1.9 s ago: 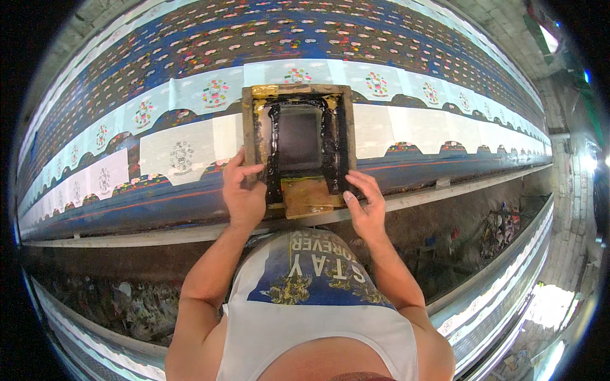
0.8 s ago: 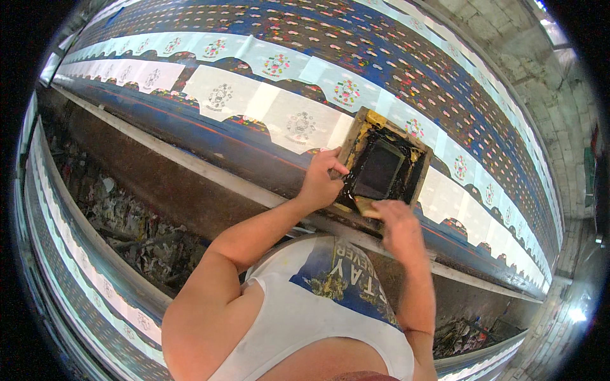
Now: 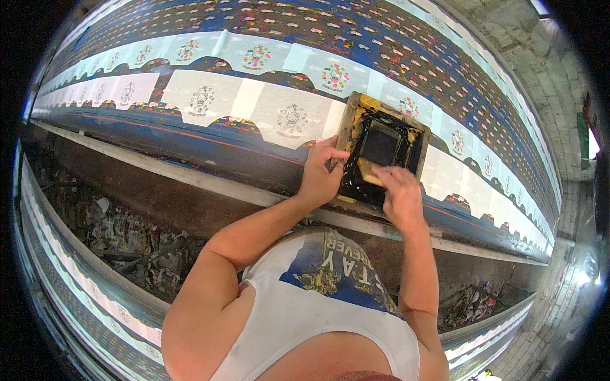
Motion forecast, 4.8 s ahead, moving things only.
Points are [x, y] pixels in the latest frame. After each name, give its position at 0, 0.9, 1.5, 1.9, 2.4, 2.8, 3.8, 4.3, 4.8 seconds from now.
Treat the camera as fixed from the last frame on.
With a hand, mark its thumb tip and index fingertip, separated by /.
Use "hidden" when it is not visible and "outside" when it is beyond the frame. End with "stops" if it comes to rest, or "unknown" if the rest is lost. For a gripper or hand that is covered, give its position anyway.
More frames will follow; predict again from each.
wooden screen printing frame: [381, 152] [423, 178] [439, 181] [440, 181] [435, 185] [435, 184] [476, 204] stops
wooden squeegee: [375, 173] [409, 216] [427, 220] [439, 215] [449, 160] [431, 214] [466, 232] [471, 235] [485, 204]
left hand: [339, 166]/[345, 155] [382, 187]/[392, 181] [402, 193]/[408, 189] [404, 191]/[410, 189] [401, 192]/[406, 192] [400, 193]/[405, 192] [450, 210]/[454, 210] [451, 212]/[455, 210] [456, 204]/[460, 197]
right hand: [391, 191]/[377, 168] [433, 230]/[439, 219] [434, 235]/[439, 223] [452, 219]/[443, 208] [460, 173]/[451, 159] [438, 226]/[435, 210] [479, 241]/[482, 234] [472, 246]/[478, 237] [491, 209]/[487, 202]

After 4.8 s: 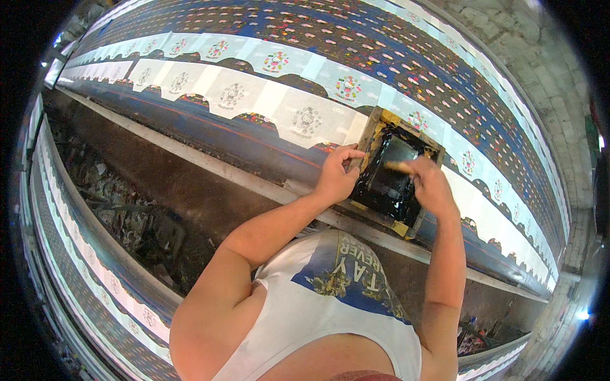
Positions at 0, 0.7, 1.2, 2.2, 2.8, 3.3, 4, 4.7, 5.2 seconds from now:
wooden screen printing frame: [396, 171] [394, 169] [391, 174] [451, 203] [450, 207] [447, 205] [446, 205] [486, 227] [485, 225]
wooden squeegee: [401, 168] [383, 199] [375, 213] [439, 240] [455, 217] [461, 184] [440, 239] [473, 256] [479, 256]
left hand: [356, 168]/[361, 158] [354, 173]/[359, 162] [345, 180]/[355, 168] [415, 211]/[423, 205] [418, 211]/[424, 207] [415, 209]/[419, 208] [414, 210]/[420, 206] [458, 233]/[463, 232] [459, 233]/[463, 232]
right hand: [415, 176]/[403, 164] [392, 217]/[381, 195] [402, 227]/[413, 215] [437, 256]/[444, 244] [468, 223]/[459, 214] [470, 197]/[461, 181] [441, 255]/[445, 241] [484, 267]/[489, 259] [479, 265]/[481, 256]

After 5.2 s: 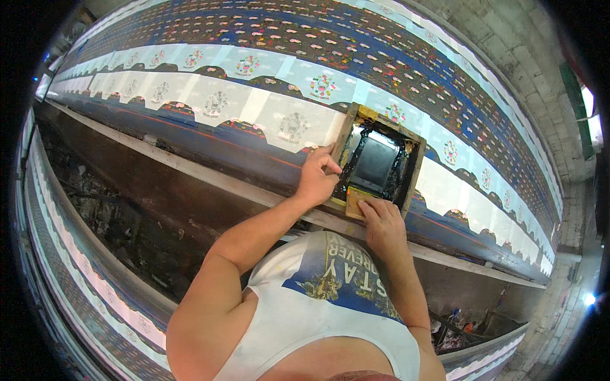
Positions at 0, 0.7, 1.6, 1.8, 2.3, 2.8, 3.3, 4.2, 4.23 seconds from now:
wooden screen printing frame: [376, 164] [376, 170] [374, 169] [395, 176] [440, 198] stops
wooden squeegee: [363, 204] [386, 143] [361, 211] [380, 219] [427, 235] [428, 231] [439, 213] [428, 229] [428, 230]
left hand: [334, 176]/[336, 173] [338, 180]/[340, 178] [329, 181]/[333, 179] [351, 188]/[355, 189] [403, 211]/[408, 210] stops
right hand: [369, 219]/[364, 203] [401, 155]/[390, 140] [393, 224]/[403, 211] [408, 234]/[417, 222] [444, 248]/[450, 238] [432, 245]/[432, 232] [454, 218]/[445, 208] [436, 241]/[431, 226] [435, 244]/[430, 228]

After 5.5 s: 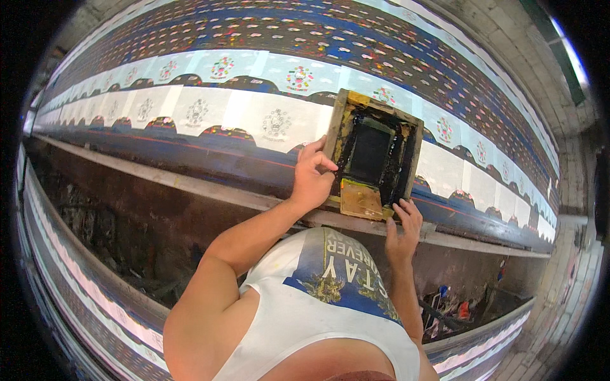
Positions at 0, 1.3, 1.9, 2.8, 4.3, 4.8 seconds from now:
wooden screen printing frame: [372, 154] [371, 157] [372, 156] [439, 179] stops
wooden squeegee: [361, 199] [375, 140] [361, 199] [430, 218] [443, 177] [433, 218]
left hand: [328, 173]/[332, 171] [336, 174]/[338, 173] [332, 174]/[333, 173] [405, 195]/[408, 195] [403, 186]/[408, 183] [406, 188]/[409, 183]
right hand: [389, 220]/[395, 205] [394, 152]/[381, 136] [370, 218]/[364, 199] [446, 231]/[452, 219] [454, 188]/[446, 174] [439, 233]/[436, 217]

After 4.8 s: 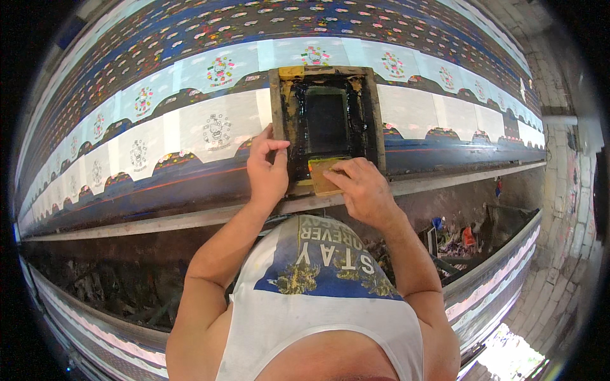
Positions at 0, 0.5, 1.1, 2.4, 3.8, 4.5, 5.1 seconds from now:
wooden screen printing frame: [326, 128] [337, 124] [414, 122] [415, 123] [426, 125] [464, 126] [462, 125]
wooden squeegee: [329, 176] [345, 176] [416, 166] [411, 88] [427, 166] [465, 161] [468, 157]
left hand: [286, 151]/[284, 144] [297, 159]/[300, 152] [379, 150]/[385, 146] [385, 143]/[387, 143] [394, 149]/[401, 141] [441, 147]/[447, 143] [440, 146]/[444, 143]
right hand: [345, 191]/[331, 174] [382, 180]/[385, 163] [440, 172]/[441, 160] [424, 94]/[411, 83] [449, 169]/[452, 155] [475, 172]/[477, 162] [476, 165]/[470, 156]

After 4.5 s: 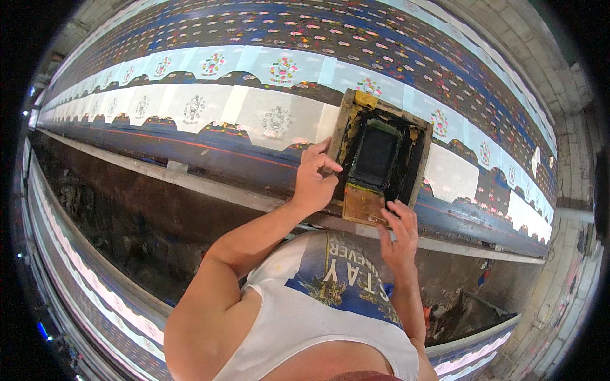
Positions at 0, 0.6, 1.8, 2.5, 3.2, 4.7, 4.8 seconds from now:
wooden screen printing frame: [378, 157] [375, 155] [376, 153] [395, 165] [448, 184] [436, 182] [436, 182]
wooden squeegee: [364, 205] [363, 198] [361, 196] [379, 214] [436, 225] [437, 217] [434, 219]
left hand: [331, 175]/[337, 171] [333, 175]/[336, 171] [335, 176]/[337, 172] [347, 181]/[353, 180] [410, 198]/[416, 197] [398, 195]/[403, 194] [400, 193]/[404, 193]
right hand: [381, 226]/[383, 211] [377, 214]/[366, 197] [376, 210]/[362, 191] [410, 228]/[416, 215] [449, 240]/[453, 229] [442, 228]/[438, 215] [435, 235]/[435, 220]

